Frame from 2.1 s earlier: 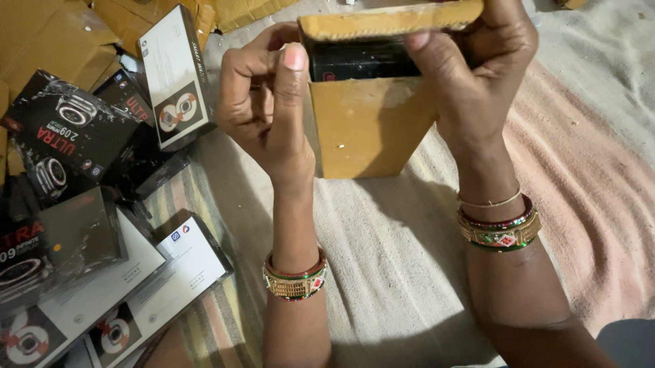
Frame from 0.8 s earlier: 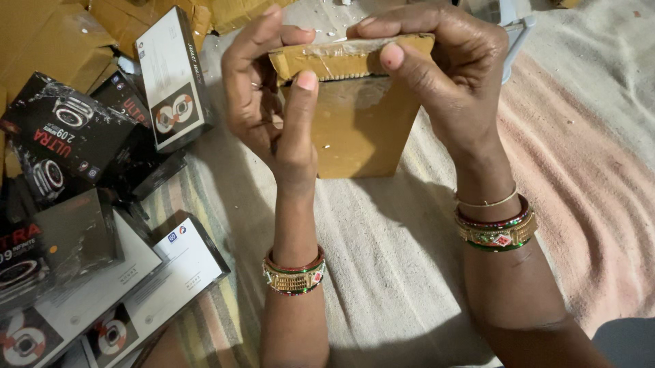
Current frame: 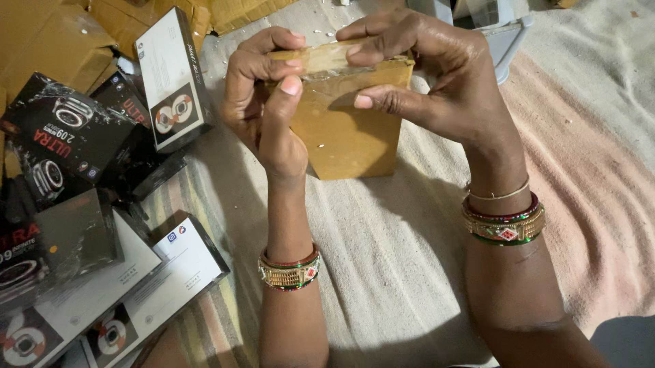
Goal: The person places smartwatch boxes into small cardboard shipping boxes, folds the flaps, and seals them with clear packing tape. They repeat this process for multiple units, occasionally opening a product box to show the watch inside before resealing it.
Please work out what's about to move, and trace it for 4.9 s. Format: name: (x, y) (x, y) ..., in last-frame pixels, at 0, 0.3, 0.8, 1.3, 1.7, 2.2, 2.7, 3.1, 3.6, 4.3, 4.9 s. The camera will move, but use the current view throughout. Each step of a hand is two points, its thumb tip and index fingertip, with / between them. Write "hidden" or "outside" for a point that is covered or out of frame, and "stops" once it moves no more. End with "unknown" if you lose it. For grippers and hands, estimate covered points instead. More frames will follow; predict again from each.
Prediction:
yellow-brown cardboard shipping box: (346, 114) (346, 113) (323, 61) (318, 68) (316, 66) (316, 61) (313, 63) (311, 64) (310, 66) (310, 67) (316, 68)
gray tape dispenser: (486, 26) (486, 26) (486, 26) (486, 26) (486, 26) (486, 26) (461, 33) (458, 33) (444, 38) (442, 41) (453, 40)
left hand: (290, 83)/(291, 72) (298, 73)/(288, 74) (349, 86)/(324, 66) (330, 77)/(318, 66) (323, 75)/(315, 58) (321, 70)/(308, 51) (319, 70)/(302, 56) stops
right hand: (362, 102)/(368, 65) (356, 93)/(369, 70) (346, 76)/(358, 59) (344, 82)/(356, 72) (340, 85)/(346, 69) (400, 31)/(412, 9) (491, 13)/(521, 1) (501, 2)/(499, 24) (501, 17)/(506, 31) outside/(529, 2) outside/(539, 7)

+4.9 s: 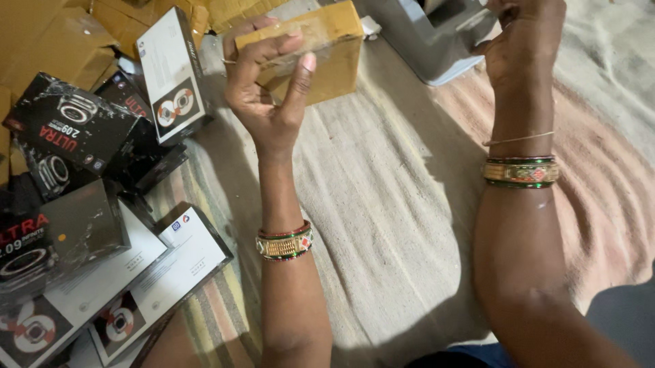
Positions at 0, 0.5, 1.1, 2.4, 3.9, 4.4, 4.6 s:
yellow-brown cardboard shipping box: (309, 56) (307, 54) (304, 55) (338, 54) (280, 88) (286, 126) (315, 105)
left hand: (311, 60)/(297, 48) (308, 57)/(294, 45) (301, 61)/(286, 48) (337, 45)/(329, 37) (204, 66)/(195, 48) (223, 95)/(215, 89) (254, 97)/(247, 83)
right hand: outside (484, 17)/(485, 25) (514, 1)/outside (387, 55)/(437, 21) (334, 120)/(328, 75) (332, 94)/(337, 78) (353, 73)/(364, 52)

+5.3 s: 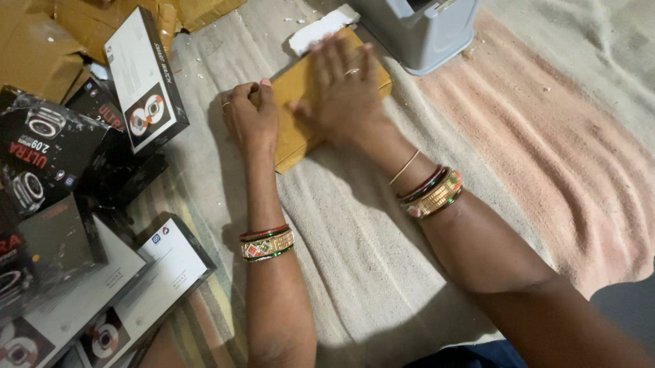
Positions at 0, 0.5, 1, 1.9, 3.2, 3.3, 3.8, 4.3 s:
yellow-brown cardboard shipping box: (317, 100) (299, 74) (316, 106) (313, 108) (306, 110) (305, 110) (308, 99) (333, 115)
left hand: (267, 84)/(258, 90) (150, 86)/(169, 77) (231, 69)/(236, 70) (220, 82)/(215, 86) (154, 148)/(164, 109) (160, 134)/(180, 111) (220, 112)/(217, 111) (287, 114)/(259, 95)
right hand: (291, 108)/(314, 47) outside (293, 123)/(291, 71) (344, 80)/(361, 25) outside/(396, 8) outside/(381, 16) outside/(380, 35) (250, 171)/(230, 84)

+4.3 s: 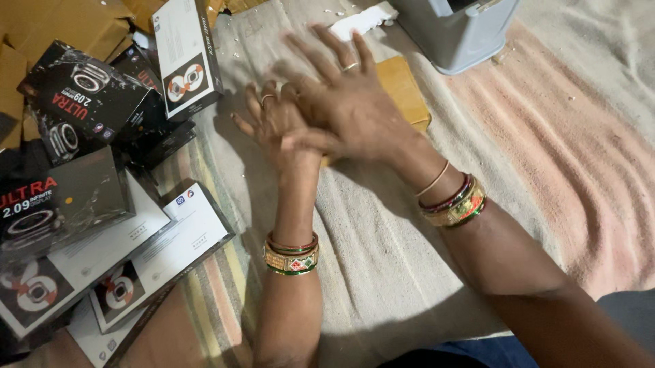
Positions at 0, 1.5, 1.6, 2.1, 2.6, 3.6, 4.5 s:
yellow-brown cardboard shipping box: (363, 107) (143, 65) outside hidden hidden hidden hidden
black Ultra smartwatch box with white back: (186, 53) (186, 53) (186, 53) (186, 53) (194, 55) (304, 111) (325, 81)
white foam piece: (363, 20) (363, 20) (363, 20) (363, 20) (363, 20) (363, 20) (352, 10)
left hand: (318, 105)/(294, 83) (101, 123)/(101, 113) (25, 114)/outside (39, 102)/(35, 98) (231, 108)/(178, 84) (253, 94)/(259, 95) (271, 100)/(270, 95)
right hand: (283, 146)/(277, 63) (389, 46)/(402, 21) (391, 46)/(404, 22) (382, 65)/(392, 41) (373, 75)/(385, 49) (342, 155)/(313, 80) (339, 134)/(346, 51)

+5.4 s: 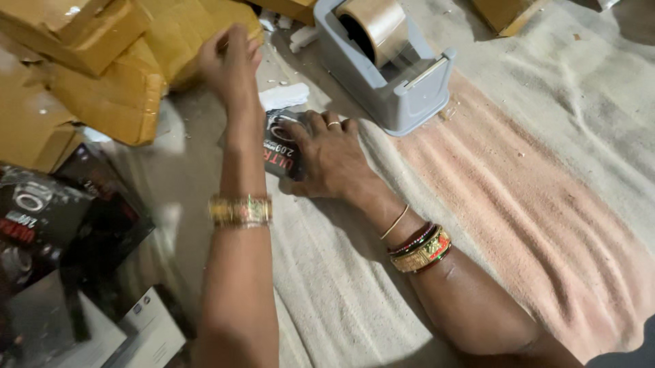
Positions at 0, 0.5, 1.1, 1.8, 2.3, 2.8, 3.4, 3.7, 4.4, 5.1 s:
black Ultra smartwatch box with white back: (281, 143) (295, 151) (268, 135) (250, 134) (280, 150) (302, 153) (282, 136) (330, 173) (336, 134) (327, 140)
yellow-brown cardboard shipping box: hidden hidden (195, 160) (194, 182) (206, 179) (204, 181) (204, 180) (202, 180) (208, 183) (231, 151)
left hand: (241, 30)/(235, 32) outside/(256, 8) (140, 188)/(160, 181) (250, 226)/(252, 221) (270, 202)/(211, 152) (276, 189)/(245, 152) (281, 180)/(250, 160) (265, 179)/(250, 161) (225, 189)/(203, 157) (209, 156)/(217, 173)
right hand: (289, 192)/(288, 124) (295, 191)/(298, 122) (283, 184)/(293, 105) (293, 178)/(294, 107) (312, 211)/(324, 124) (329, 193)/(352, 155) (328, 107)/(328, 103) (347, 133)/(351, 126) (364, 99)/(367, 99) (353, 102)/(353, 102)

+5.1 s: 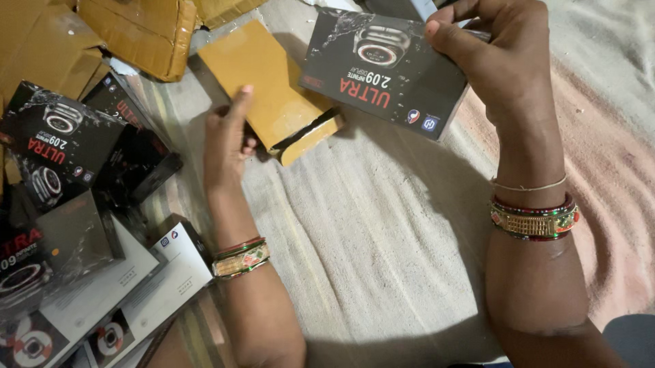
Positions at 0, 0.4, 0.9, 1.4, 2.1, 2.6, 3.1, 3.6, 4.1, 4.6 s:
black Ultra smartwatch box with white back: (389, 72) (396, 44) (431, 37) (435, 40) (446, 103) (435, 111) (423, 112) (406, 111) (416, 62) (425, 52)
yellow-brown cardboard shipping box: (266, 90) (266, 95) (300, 111) (280, 125) (277, 125) (273, 127) (273, 124) (274, 123) (291, 110) (349, 97)
left hand: (245, 93)/(249, 113) (272, 105)/(275, 112) (347, 113)/(352, 94) (335, 150)/(332, 98) (363, 179)/(327, 82) (363, 184)/(344, 85) (362, 183)/(344, 76) (310, 183)/(292, 79) (329, 148)/(286, 61) (381, 138)/(333, 32)
right hand: (433, 22)/(434, 22) outside/(459, 5) outside outside (491, 30)/(513, 16) (477, 58)/(491, 48) (458, 63)/(471, 55) (433, 52)/(436, 56) (503, 10)/(505, 13) (496, 5)/(492, 5)

